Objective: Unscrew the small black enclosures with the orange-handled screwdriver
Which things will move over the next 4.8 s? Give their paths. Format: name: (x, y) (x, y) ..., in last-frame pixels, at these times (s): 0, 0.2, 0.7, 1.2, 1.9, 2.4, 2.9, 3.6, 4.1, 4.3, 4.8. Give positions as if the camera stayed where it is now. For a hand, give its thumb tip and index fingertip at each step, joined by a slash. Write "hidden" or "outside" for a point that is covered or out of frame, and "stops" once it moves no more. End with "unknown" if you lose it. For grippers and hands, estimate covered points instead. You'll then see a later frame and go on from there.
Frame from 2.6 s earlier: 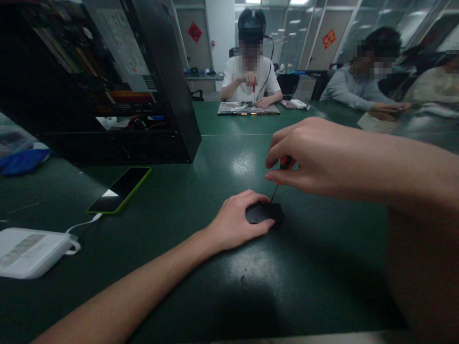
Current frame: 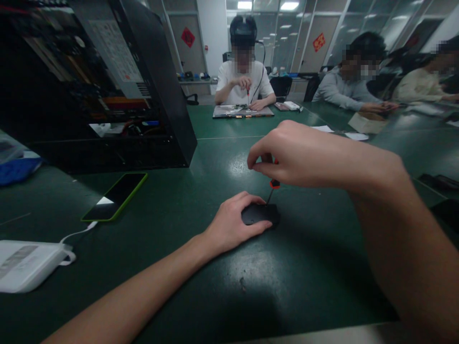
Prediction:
orange-handled screwdriver: (275, 180) (276, 177) (278, 178) (278, 179) (296, 189) (300, 196) (299, 201) (285, 203) (282, 213) (286, 207) (289, 205)
black enclosure body with green circuit board: (260, 217) (260, 217) (260, 217) (259, 217) (251, 218) (252, 219) (253, 224) (253, 235) (258, 240) (257, 240) (258, 232)
flat black enclosure lid: (260, 213) (260, 213) (260, 213) (259, 212) (251, 214) (252, 215) (253, 219) (255, 232) (260, 236) (259, 236) (260, 227)
left hand: (271, 225)/(266, 206) (270, 225)/(266, 205) (270, 225)/(266, 206) (269, 225)/(267, 206) (258, 229)/(260, 211) (264, 229)/(266, 209) (265, 235)/(270, 215) (264, 250)/(270, 225) (272, 257)/(274, 230) (272, 257)/(273, 229) (273, 246)/(272, 219)
right hand: (259, 166)/(252, 171) (269, 170)/(249, 166) (259, 171)/(258, 171) (265, 175)/(260, 173) (297, 199)/(287, 198) (300, 204)/(287, 202) (302, 210)/(287, 206) (288, 206)/(282, 207) (284, 220)/(282, 214) (280, 224)/(280, 218) (282, 220)/(283, 215)

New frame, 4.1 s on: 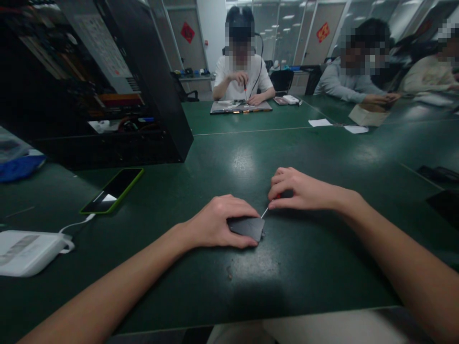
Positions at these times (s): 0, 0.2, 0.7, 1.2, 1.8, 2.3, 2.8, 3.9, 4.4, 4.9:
orange-handled screwdriver: (270, 205) (274, 200) (277, 198) (280, 202) (270, 201) (274, 200) (265, 201) (267, 197) (258, 202) (252, 205)
black enclosure body with green circuit board: (245, 231) (244, 231) (245, 223) (245, 221) (242, 209) (241, 208) (242, 208) (236, 201) stops
flat black enclosure lid: (247, 227) (246, 228) (247, 220) (247, 217) (243, 203) (242, 202) (243, 202) (239, 195) (241, 193) (243, 193)
left hand: (257, 247)/(261, 222) (257, 247)/(260, 221) (259, 237)/(260, 211) (258, 234)/(258, 209) (244, 216)/(245, 196) (246, 215)/(246, 195) (246, 215)/(247, 196) (237, 208)/(236, 191) (241, 207)/(238, 191) (242, 209)/(240, 190)
right hand: (270, 212)/(271, 207) (267, 216)/(268, 211) (269, 213)/(272, 208) (268, 215)/(275, 218) (269, 207)/(273, 214) (266, 208)/(274, 214) (261, 207)/(273, 215) (265, 201)/(273, 208) (261, 205)/(266, 212) (256, 209)/(259, 214)

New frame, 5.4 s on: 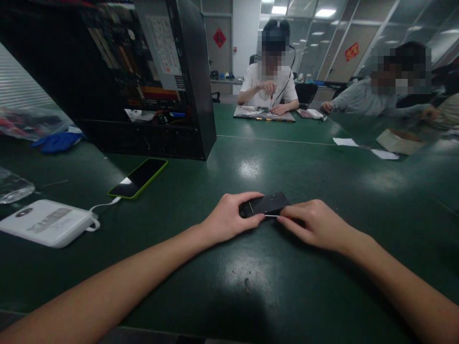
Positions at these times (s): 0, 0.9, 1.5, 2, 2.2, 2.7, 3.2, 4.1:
orange-handled screwdriver: (276, 216) (273, 219) (276, 217) (281, 216) (281, 227) (278, 236) (279, 233) (299, 203)
flat black enclosure lid: (268, 204) (269, 205) (268, 204) (268, 203) (268, 204) (268, 202) (267, 199) (248, 191)
left hand: (264, 217)/(267, 199) (266, 219)/(267, 197) (267, 219)/(264, 203) (267, 218)/(264, 202) (267, 217)/(265, 202) (266, 217)/(264, 196) (265, 213)/(263, 194) (242, 185)/(242, 190)
right hand: (281, 221)/(283, 227) (278, 223)/(281, 230) (283, 222)/(282, 228) (285, 223)/(284, 231) (279, 234)/(267, 225) (276, 240)/(261, 220) (278, 235)/(264, 224) (293, 203)/(289, 191)

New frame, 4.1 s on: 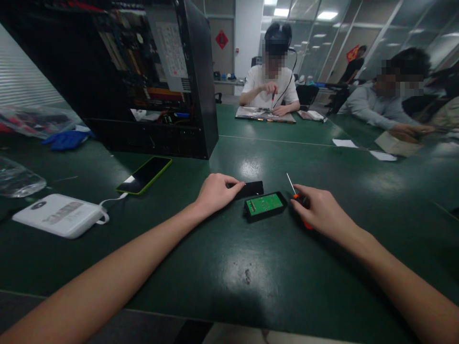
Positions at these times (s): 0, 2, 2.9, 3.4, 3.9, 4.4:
orange-handled screwdriver: (298, 200) (293, 211) stops
black enclosure body with green circuit board: (265, 206) hidden (435, 213) (445, 221) stops
flat black enclosure lid: (249, 189) (250, 190) (251, 190) (253, 190) (270, 203) (276, 208)
left hand: (244, 183)/(243, 188) (249, 189)/(250, 191) (245, 185)/(246, 185) (247, 185)/(248, 187) (259, 197)/(263, 194) (267, 203)/(270, 199)

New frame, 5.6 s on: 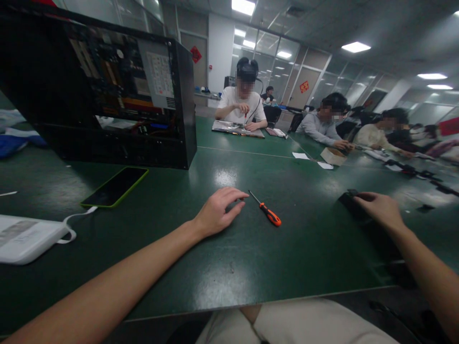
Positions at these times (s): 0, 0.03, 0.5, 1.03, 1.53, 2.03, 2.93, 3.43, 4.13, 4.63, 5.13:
flat black enclosure lid: (356, 197) (355, 197) (354, 200) (351, 201) stops
left hand: (243, 204)/(249, 199) (243, 204)/(249, 199) (244, 209)/(250, 205) (245, 210)/(250, 210) (244, 211)/(250, 212) (246, 214)/(249, 215) (247, 215)/(249, 216) (247, 217)/(247, 219) stops

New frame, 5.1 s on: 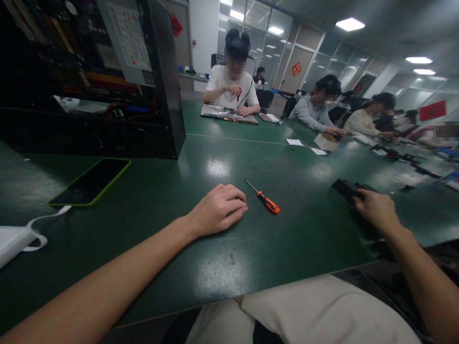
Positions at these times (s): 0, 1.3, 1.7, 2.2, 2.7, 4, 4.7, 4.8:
orange-handled screwdriver: (263, 198) (263, 198) (263, 198) (263, 198) (262, 195) (284, 163) (268, 172) (267, 172)
small closed black enclosure: hidden (263, 198) (241, 211) (241, 216) (246, 217) stops
left hand: (247, 209)/(246, 211) (245, 205)/(246, 178) (239, 218)/(243, 203) (241, 226)/(246, 208) (249, 227)/(253, 210) (254, 223)/(254, 203) stops

